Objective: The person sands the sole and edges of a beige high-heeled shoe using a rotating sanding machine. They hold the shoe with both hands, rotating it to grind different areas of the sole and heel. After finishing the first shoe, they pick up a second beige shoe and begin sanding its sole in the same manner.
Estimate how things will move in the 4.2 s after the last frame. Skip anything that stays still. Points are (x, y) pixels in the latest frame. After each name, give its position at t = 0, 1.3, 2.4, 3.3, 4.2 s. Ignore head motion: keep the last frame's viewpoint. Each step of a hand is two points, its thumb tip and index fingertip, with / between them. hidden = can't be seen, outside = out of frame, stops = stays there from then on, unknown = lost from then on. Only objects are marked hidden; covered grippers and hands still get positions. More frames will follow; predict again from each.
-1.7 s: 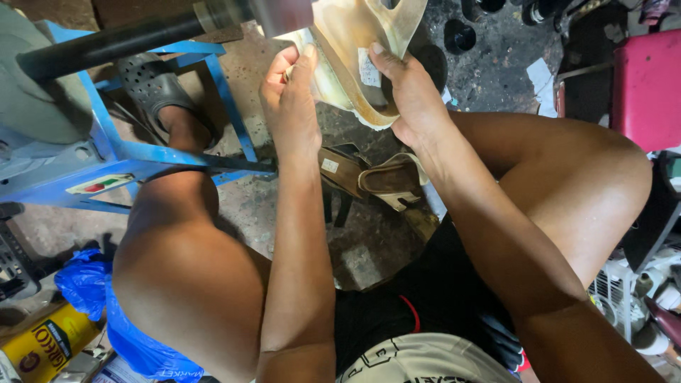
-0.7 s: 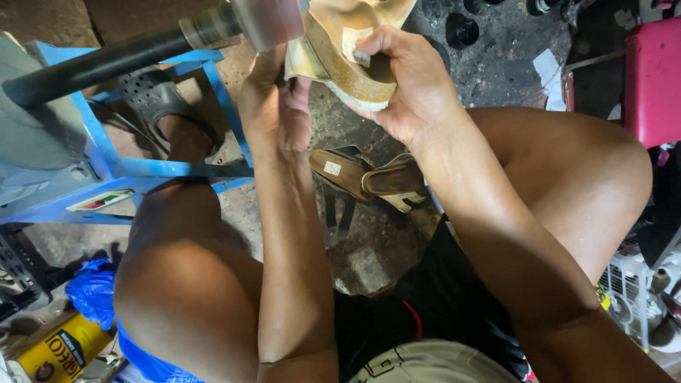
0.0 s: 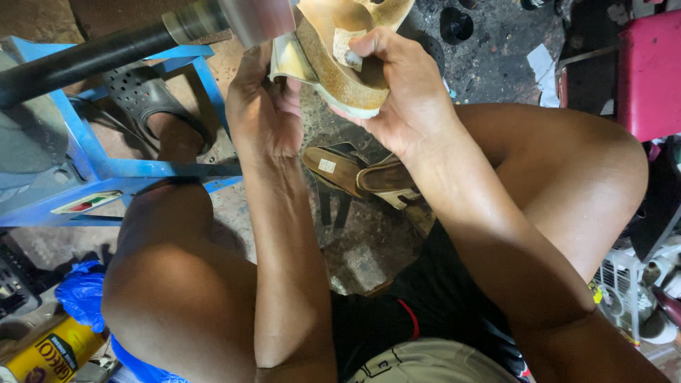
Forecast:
beige sandal with white straps: (340, 53) (379, 91) (399, 79) (384, 156) (366, 225)
tan sandal with black straps: (337, 172) (337, 172) (337, 172) (333, 168) (341, 134)
left hand: (259, 53)/(269, 27) (340, 114)/(336, 112) (356, 120)/(355, 119) (323, 183)/(302, 181) (340, 158)/(344, 159)
right hand: (359, 40)/(335, 38) (408, 146)/(391, 125) (425, 147)/(412, 118) (396, 172)/(385, 162) (372, 158)/(359, 168)

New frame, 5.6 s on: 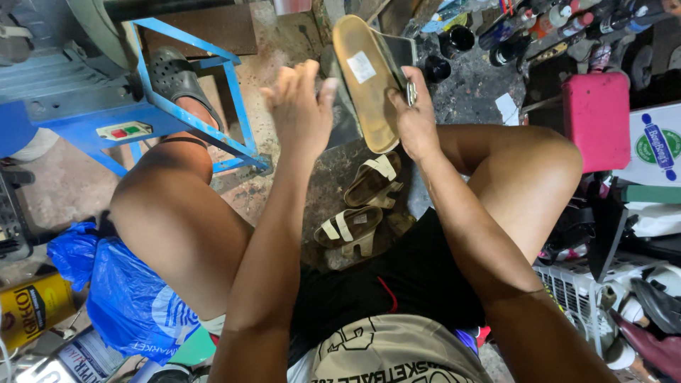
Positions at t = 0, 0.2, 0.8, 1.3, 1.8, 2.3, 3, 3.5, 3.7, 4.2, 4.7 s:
tan sandal with black straps: (367, 84) (366, 69) (349, 40) (338, 24) (338, 35) (336, 46) (341, 36) (343, 39) (342, 49) (337, 38) (341, 57)
left hand: (323, 81)/(307, 66) (327, 67)/(336, 64) (301, 31)/(313, 30) (302, 39)/(295, 15) (286, 36)/(293, 24) (282, 39)/(292, 34) (293, 32)/(299, 28) (292, 49)/(292, 31) (292, 47)/(296, 30) (284, 33)/(292, 27) (293, 46)/(300, 35)
right hand: (389, 85)/(398, 63) (390, 72)/(387, 60) (369, 52)/(355, 49) (359, 33)/(345, 31) (359, 44)/(343, 44) (358, 54)/(348, 51) (367, 37)/(369, 24) (370, 36)/(359, 35) (370, 45)/(358, 46) (362, 43)/(349, 44) (366, 64)/(358, 60)

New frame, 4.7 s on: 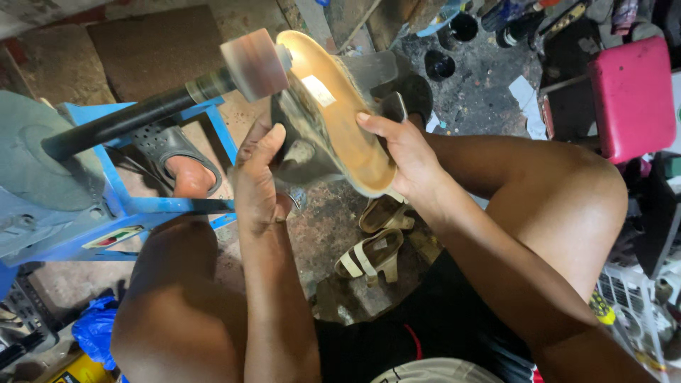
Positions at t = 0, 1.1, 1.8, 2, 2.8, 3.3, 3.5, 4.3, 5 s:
tan sandal with black straps: (335, 114) (334, 99) (335, 130) (333, 126) (335, 122) (342, 125) (340, 123) (336, 98) (327, 80)
left hand: (278, 126)/(284, 106) (269, 104)/(275, 84) (276, 125)/(279, 105) (277, 123)/(282, 106) (281, 122)/(283, 99) (290, 113)/(295, 98) (283, 113)/(284, 95) (284, 116)/(264, 101) (290, 105)/(300, 121)
right hand: (365, 118)/(355, 109) (366, 100)/(351, 99) (368, 137)/(343, 130) (368, 136)/(343, 131) (363, 131)/(344, 125) (372, 134)/(373, 107) (368, 134)/(354, 129) (362, 106)/(359, 87) (355, 84)/(354, 69)

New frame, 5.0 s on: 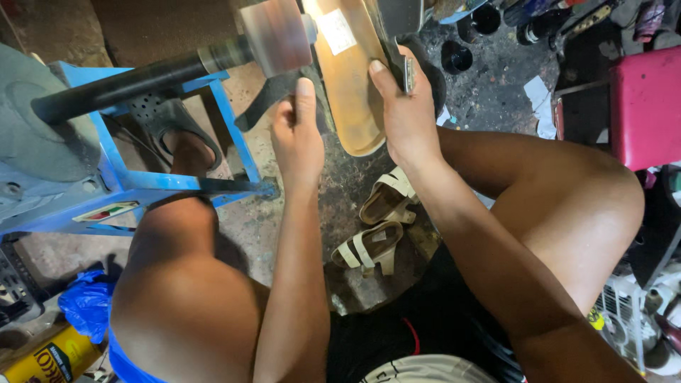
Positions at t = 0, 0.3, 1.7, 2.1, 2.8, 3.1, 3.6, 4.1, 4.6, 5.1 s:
tan sandal with black straps: (347, 59) (348, 53) (339, 74) (330, 68) (334, 78) (327, 69) (341, 64) (342, 78) (340, 43) (342, 47)
left hand: (305, 82)/(314, 101) (284, 74)/(304, 95) (269, 92)/(292, 90) (266, 78)/(286, 76) (276, 90)/(292, 86) (268, 81)/(284, 65) (265, 91)/(280, 76) (274, 102)/(289, 91) (282, 73)/(298, 68) (265, 68)/(289, 62)
right hand: (377, 66)/(376, 49) (376, 60)/(374, 43) (361, 87)/(337, 85) (349, 78)/(330, 78) (355, 93)/(333, 94) (346, 86)/(327, 90) (364, 66)/(347, 66) (372, 84)/(355, 82) (365, 52)/(348, 50) (366, 54)/(348, 51)

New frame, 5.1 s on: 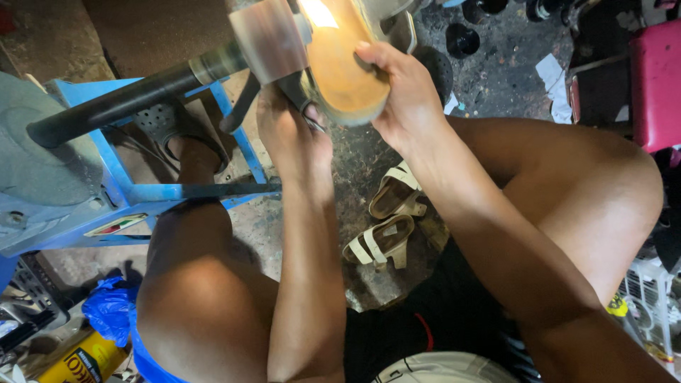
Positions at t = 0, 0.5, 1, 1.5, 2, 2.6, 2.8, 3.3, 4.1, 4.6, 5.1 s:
tan sandal with black straps: (340, 43) (344, 44) (344, 59) (352, 45) (339, 31) (331, 35) (329, 42) (330, 49) (328, 41) (333, 46) (360, 68)
left hand: (263, 70)/(287, 62) (267, 72)/(292, 60) (271, 89)/(290, 76) (293, 83)/(303, 77) (279, 76)/(293, 70) (267, 70)/(278, 64) (267, 77)/(281, 70) (272, 90)/(285, 78) (264, 70)/(276, 62) (273, 96)/(284, 83) (292, 92)/(306, 97)
right hand: (366, 48)/(348, 46) (372, 41)/(354, 34) (373, 60)/(355, 60) (381, 43)/(367, 37) (363, 31)/(344, 29) (353, 41)/(332, 39) (354, 50)/(335, 49) (359, 52)/(339, 52) (346, 50)/(330, 58) (361, 52)/(340, 52) (386, 80)/(383, 59)

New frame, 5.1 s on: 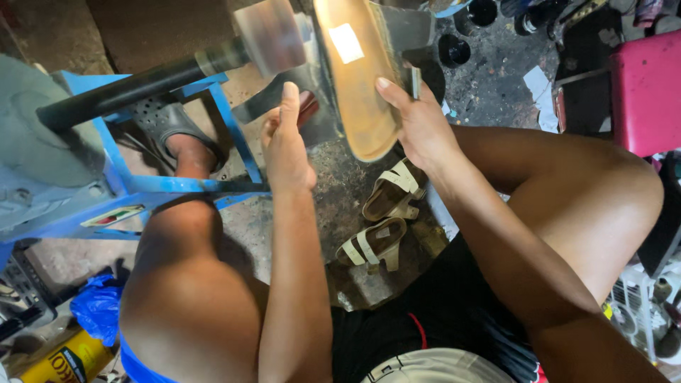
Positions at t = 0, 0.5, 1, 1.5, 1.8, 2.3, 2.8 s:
tan sandal with black straps: (356, 69) (353, 68) (348, 74) (355, 98) (391, 143) (360, 127) (327, 81)
left hand: (290, 90)/(304, 96) (275, 88)/(290, 78) (269, 98)/(283, 89) (265, 135)/(280, 126) (314, 149)/(284, 119) (323, 139)/(322, 158) (310, 121)/(320, 121)
right hand: (380, 81)/(378, 62) (380, 79)/(362, 73) (376, 84)/(356, 84) (388, 108)/(390, 89) (409, 135)/(395, 108) (400, 115)/(433, 99) (360, 121)/(350, 128)

